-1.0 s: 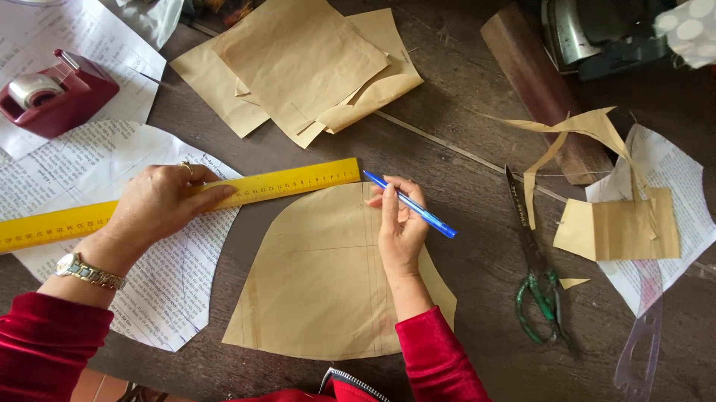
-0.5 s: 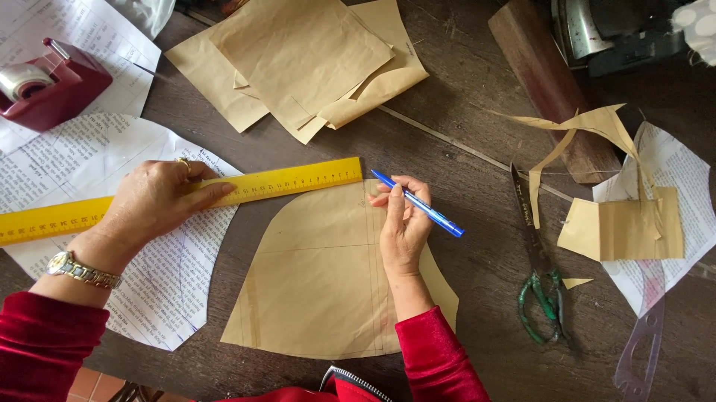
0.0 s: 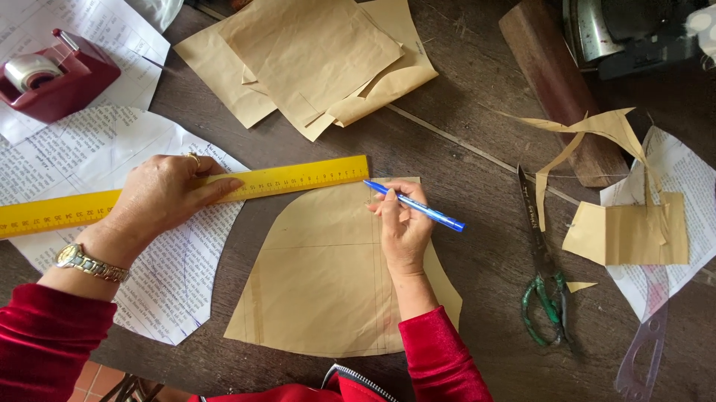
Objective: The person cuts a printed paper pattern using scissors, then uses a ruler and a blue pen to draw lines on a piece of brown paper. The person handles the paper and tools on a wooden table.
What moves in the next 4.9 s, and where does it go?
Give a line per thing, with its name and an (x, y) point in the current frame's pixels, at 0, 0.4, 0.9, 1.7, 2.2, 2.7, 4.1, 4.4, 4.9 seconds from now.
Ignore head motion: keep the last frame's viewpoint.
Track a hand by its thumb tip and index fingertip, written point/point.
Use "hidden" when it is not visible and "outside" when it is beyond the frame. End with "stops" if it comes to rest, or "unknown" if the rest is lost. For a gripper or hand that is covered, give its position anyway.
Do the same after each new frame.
long yellow ruler: (173, 197) (173, 197) (172, 198) (169, 209) (165, 208) (151, 211) (129, 215) (132, 215) (124, 262)
blue pen: (414, 205) (413, 205) (411, 204) (420, 205) (421, 205) (400, 211) (367, 213) (369, 212) (367, 218)
left hand: (236, 184)/(225, 184) (235, 185)/(226, 185) (231, 181)/(220, 179) (228, 193)/(215, 193) (227, 192)/(214, 196) (229, 190)/(212, 195) (230, 190)/(214, 194) (230, 191)/(214, 195) (197, 215)/(189, 226)
right hand: (391, 193)/(387, 189) (389, 193)/(386, 190) (387, 193)/(384, 190) (395, 195)/(391, 193) (396, 193)/(393, 193) (371, 197)/(372, 191) (344, 203)/(339, 198) (345, 203)/(340, 198) (342, 208)/(337, 207)

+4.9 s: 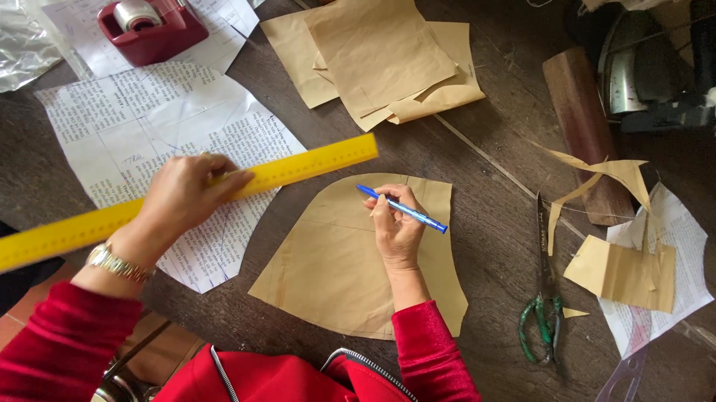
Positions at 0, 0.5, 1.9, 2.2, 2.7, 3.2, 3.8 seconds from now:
long yellow ruler: (179, 203) (167, 226) (143, 256) (146, 315) (163, 308) (160, 315) (150, 336)
blue pen: (403, 209) (399, 207) (379, 205) (381, 201) (399, 221) (387, 215) (354, 223)
left hand: (252, 175)/(239, 184) (228, 196)/(218, 207) (221, 210)/(210, 223) (204, 258)/(199, 270) (203, 266)/(200, 275) (206, 266)/(202, 274) (212, 269)/(203, 284)
right hand: (381, 195)/(377, 194) (378, 196)/(374, 194) (354, 198)/(349, 197) (356, 195)/(352, 194) (379, 208)/(376, 203) (365, 206)/(362, 202) (331, 218)/(326, 217)

